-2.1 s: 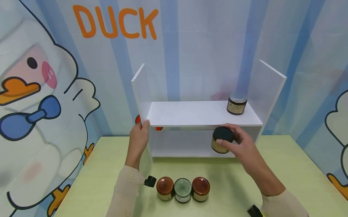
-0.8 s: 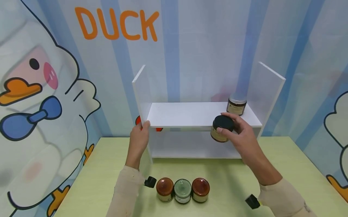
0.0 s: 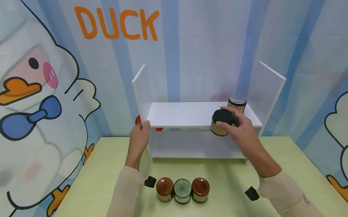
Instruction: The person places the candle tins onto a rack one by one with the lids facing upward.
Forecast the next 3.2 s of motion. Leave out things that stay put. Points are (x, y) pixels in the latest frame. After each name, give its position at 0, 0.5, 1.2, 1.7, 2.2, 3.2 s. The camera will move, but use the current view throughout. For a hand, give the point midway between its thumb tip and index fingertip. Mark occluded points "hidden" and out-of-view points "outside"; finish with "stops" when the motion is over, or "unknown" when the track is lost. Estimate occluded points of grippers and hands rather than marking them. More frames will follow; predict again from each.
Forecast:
amber candle jar with black lid: (221, 122) (221, 119) (220, 118) (219, 116) stops
right hand: (215, 114) (215, 111) (213, 111) (211, 110) stops

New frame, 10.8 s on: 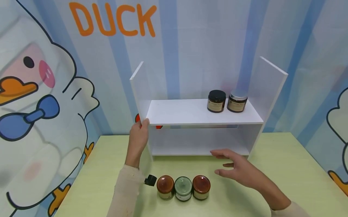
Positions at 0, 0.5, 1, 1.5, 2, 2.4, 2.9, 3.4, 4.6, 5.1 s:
right hand: (209, 158) (204, 167) (199, 173) (196, 177) (194, 178) (193, 178) (192, 178) (192, 180) (195, 180) (198, 183)

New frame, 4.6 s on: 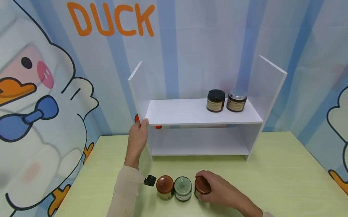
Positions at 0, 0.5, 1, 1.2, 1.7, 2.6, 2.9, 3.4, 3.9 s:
right hand: (195, 180) (198, 183) (201, 183) (202, 184) (201, 183) (203, 184) (204, 185) stops

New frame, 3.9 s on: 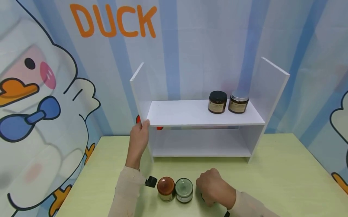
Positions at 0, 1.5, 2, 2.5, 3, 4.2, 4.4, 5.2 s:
amber candle jar with black lid: (207, 191) (210, 190) (211, 190) (211, 190) (211, 191) (212, 189) (212, 189) (215, 191)
right hand: (207, 187) (205, 185) (204, 185) (204, 185) (204, 186) (204, 183) (204, 183) (205, 180)

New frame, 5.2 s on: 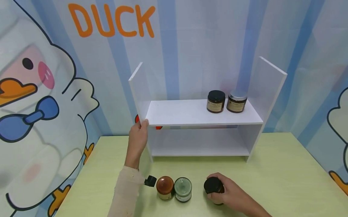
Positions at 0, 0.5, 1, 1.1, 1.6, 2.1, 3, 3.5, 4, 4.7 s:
amber candle jar with black lid: (214, 190) (214, 191) (213, 190) (213, 190) (214, 189) (214, 185) (213, 178) (212, 174) (211, 169) (211, 163)
right hand: (204, 179) (204, 179) (204, 178) (204, 178) (204, 178) (205, 174) (204, 167) (204, 163) (204, 160) (204, 153)

